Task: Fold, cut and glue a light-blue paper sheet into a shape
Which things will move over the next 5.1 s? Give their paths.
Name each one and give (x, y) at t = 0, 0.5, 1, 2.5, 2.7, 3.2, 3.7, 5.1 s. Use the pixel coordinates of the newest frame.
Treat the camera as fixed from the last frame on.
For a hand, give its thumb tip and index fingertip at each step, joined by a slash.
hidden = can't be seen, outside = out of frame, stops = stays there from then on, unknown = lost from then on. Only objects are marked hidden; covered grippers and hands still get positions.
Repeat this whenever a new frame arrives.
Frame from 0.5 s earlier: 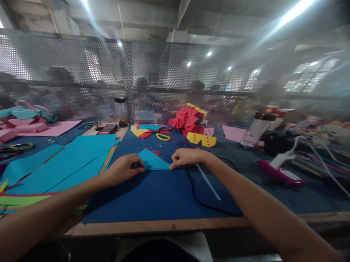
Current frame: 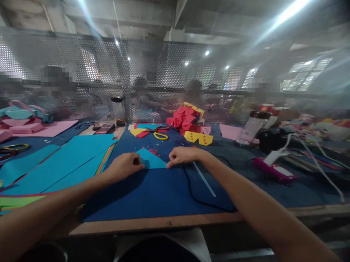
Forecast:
light-blue paper triangle: (148, 160) (148, 160) (145, 158) (142, 161) stops
left hand: (144, 165)/(139, 167) (143, 166)/(142, 166) (140, 166)/(141, 166) (126, 170)/(123, 169) (122, 170)/(119, 168) (115, 171)/(113, 168) (112, 171)/(110, 168) (127, 167)/(128, 168)
right hand: (167, 169)/(178, 164) (162, 156)/(169, 156) (149, 167)/(149, 167) stops

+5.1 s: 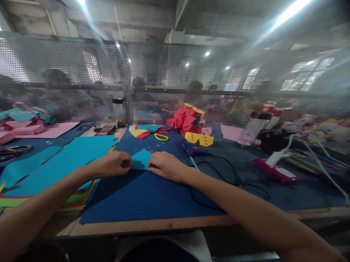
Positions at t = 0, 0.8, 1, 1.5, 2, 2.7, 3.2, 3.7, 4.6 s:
left hand: (127, 168)/(128, 170) (130, 168)/(130, 170) (131, 168)/(130, 170) (132, 170)/(130, 171) (127, 172)/(126, 173) (121, 172)/(121, 173) (121, 171)/(119, 172) (118, 171)/(116, 172) (116, 171)/(114, 172)
right hand: (150, 170)/(150, 169) (150, 171)/(151, 169) (150, 169)/(151, 169) (153, 169)/(152, 170) (159, 171)/(156, 171) (162, 169)/(161, 170) (161, 169)/(165, 168) (163, 168)/(167, 168) (167, 168)/(169, 167)

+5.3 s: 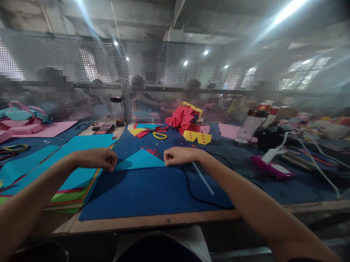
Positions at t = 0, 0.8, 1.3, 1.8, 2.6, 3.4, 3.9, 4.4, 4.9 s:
left hand: (113, 170)/(112, 170) (112, 170)/(113, 169) (126, 168)/(125, 169) (135, 165)/(130, 167) (138, 164)/(134, 166) (138, 165)/(134, 165) (133, 166)/(138, 168) (134, 167)/(137, 169) (133, 169)/(136, 170)
right hand: (167, 166)/(168, 164) (169, 164)/(165, 166) (159, 165)/(165, 164) (153, 165)/(157, 164) (148, 166)/(152, 164) (147, 165)/(152, 164) (149, 166)/(150, 165) (150, 167)/(151, 166) (152, 169)/(152, 168)

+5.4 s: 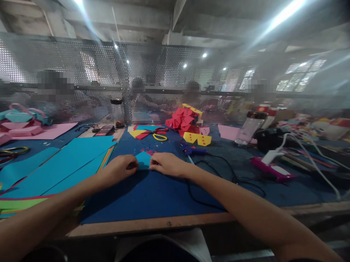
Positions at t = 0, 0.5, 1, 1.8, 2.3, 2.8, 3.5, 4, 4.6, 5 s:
left hand: (134, 168)/(136, 169) (135, 167)/(135, 168) (133, 168)/(131, 169) (124, 169)/(123, 170) (120, 170)/(118, 170) (117, 170)/(115, 170) (116, 171)/(117, 171) (121, 170)/(122, 171) (137, 169)/(139, 170) (136, 169)/(141, 171)
right hand: (150, 168)/(152, 167) (151, 168)/(152, 167) (156, 168)/(155, 168) (162, 168)/(162, 169) (167, 168)/(168, 168) (168, 168)/(170, 164) (164, 168)/(164, 168) (156, 169)/(156, 167) (153, 169)/(153, 168) (152, 169)/(152, 168)

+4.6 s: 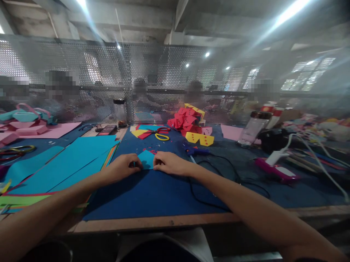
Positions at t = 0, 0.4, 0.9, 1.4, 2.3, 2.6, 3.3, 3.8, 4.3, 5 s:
left hand: (139, 169)/(142, 169) (138, 169)/(144, 171) (136, 169)/(147, 171) (137, 167)/(140, 170) (130, 168)/(132, 166) (130, 168)/(129, 169) (129, 169)/(129, 172) (130, 169)/(128, 170) (129, 168)/(128, 170) (124, 169)/(125, 170)

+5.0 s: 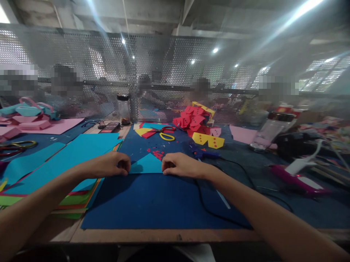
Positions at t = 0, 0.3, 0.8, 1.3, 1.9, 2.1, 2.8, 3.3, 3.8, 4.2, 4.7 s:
left hand: (126, 171)/(127, 173) (125, 172)/(125, 173) (138, 171)/(142, 174) (138, 171)/(143, 174) (137, 173)/(149, 175) (138, 175)/(148, 177) (136, 176)/(150, 176) (135, 177)/(146, 177) (123, 178)/(133, 178) (108, 180)/(122, 177) (108, 177)/(121, 175)
right hand: (166, 173)/(165, 173) (165, 173)/(165, 173) (163, 172)/(164, 172) (158, 174)/(158, 172) (159, 175)/(155, 176) (161, 177)/(155, 177) (158, 172)/(156, 172) (169, 172)/(167, 172) (175, 171)/(172, 172) (175, 172)/(173, 172) (177, 173)/(173, 171)

